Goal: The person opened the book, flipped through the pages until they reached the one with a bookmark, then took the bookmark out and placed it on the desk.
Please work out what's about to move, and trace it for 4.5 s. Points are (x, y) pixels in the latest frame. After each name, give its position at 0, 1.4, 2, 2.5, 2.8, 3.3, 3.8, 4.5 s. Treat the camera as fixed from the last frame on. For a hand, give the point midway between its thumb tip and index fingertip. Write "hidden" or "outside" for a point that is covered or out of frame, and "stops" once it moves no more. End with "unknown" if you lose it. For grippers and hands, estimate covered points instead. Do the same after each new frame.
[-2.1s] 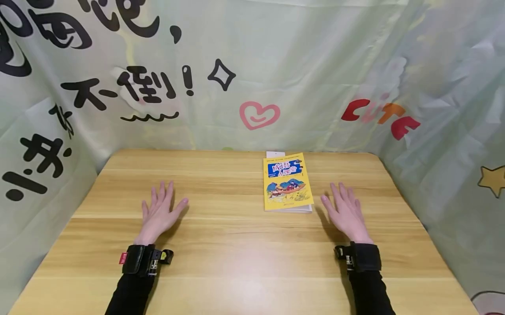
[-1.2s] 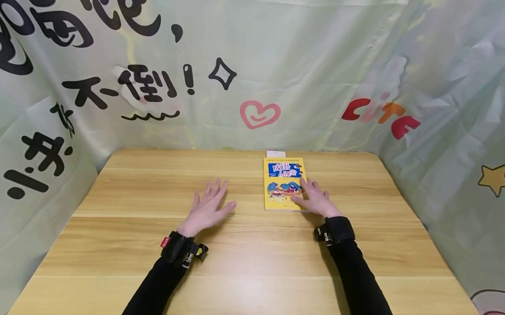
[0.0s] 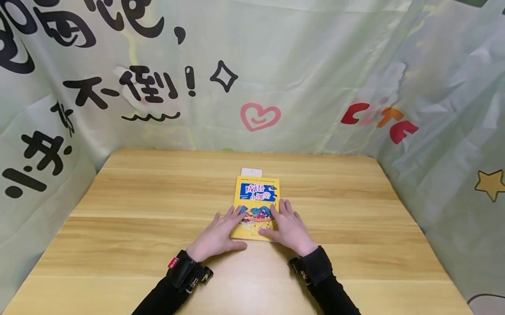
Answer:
yellow paperback book: (256, 208) (254, 212) (254, 209) (255, 212) (245, 211) (235, 209) stops
left hand: (251, 229) (249, 235) (253, 231) (244, 207) (233, 206) (230, 221) (247, 235) (248, 236)
right hand: (270, 219) (267, 241) (260, 231) (266, 219) (266, 236) (268, 238) (270, 241) (270, 236)

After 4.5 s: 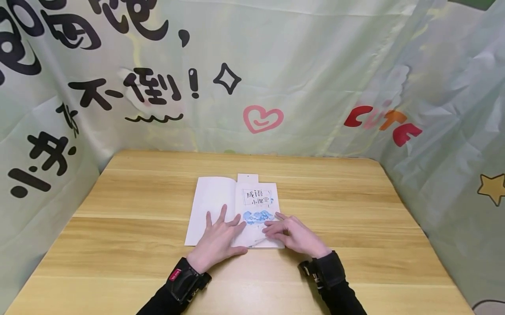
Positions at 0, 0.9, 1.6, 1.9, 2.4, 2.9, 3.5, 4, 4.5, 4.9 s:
left hand: (250, 238) (248, 235) (237, 209) (221, 199) (210, 214) (226, 221) (248, 234) (249, 231) (245, 223) (239, 209)
right hand: (272, 238) (274, 217) (265, 236) (267, 240) (269, 241) (268, 242) (272, 243) (266, 235) (269, 214) (254, 225)

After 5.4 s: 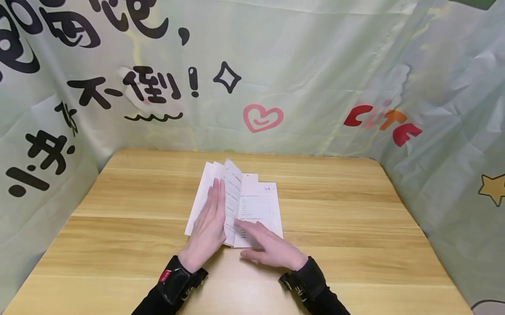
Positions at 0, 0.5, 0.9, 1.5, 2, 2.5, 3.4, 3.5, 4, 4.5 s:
left hand: (222, 204) (233, 216) (238, 226) (246, 235) (247, 238) (248, 237) (243, 216) (239, 211) (226, 208) (230, 222)
right hand: (241, 239) (244, 244) (262, 245) (267, 243) (272, 246) (268, 233) (256, 220) (250, 223) (238, 234) (243, 236)

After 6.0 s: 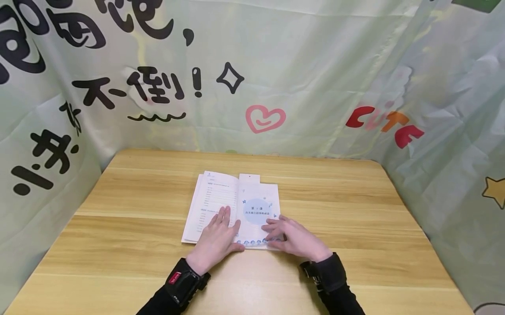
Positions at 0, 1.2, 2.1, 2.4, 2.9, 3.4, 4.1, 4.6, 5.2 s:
green and white bookmark: (249, 179) (249, 179) (249, 179) (249, 179) (249, 179) (249, 179) (247, 203) stops
left hand: (245, 236) (240, 234) (224, 208) (233, 223) (240, 230) stops
right hand: (271, 245) (255, 223) (240, 242) (244, 238) (258, 223) (259, 216) (260, 204) (256, 203) (256, 205)

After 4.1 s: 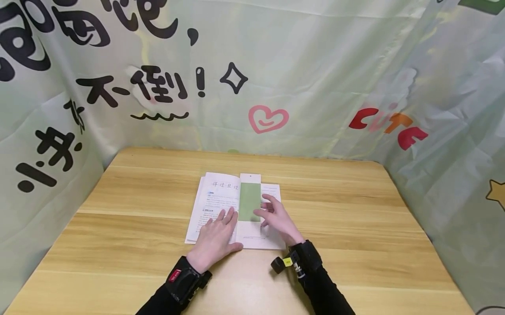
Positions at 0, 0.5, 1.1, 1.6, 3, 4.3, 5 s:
green and white bookmark: (250, 204) (249, 203) (249, 203) (257, 201) (300, 199) (306, 201) (306, 202)
right hand: (262, 204) (258, 203) (258, 205) (267, 204) (311, 201) (319, 205) (315, 200)

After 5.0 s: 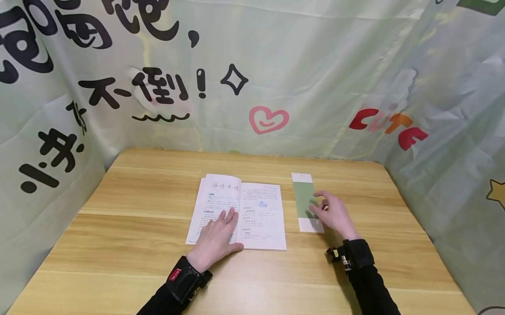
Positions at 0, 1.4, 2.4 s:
yellow paperback book: hidden (244, 212) (260, 215)
right hand: (316, 201) (274, 234) (282, 213)

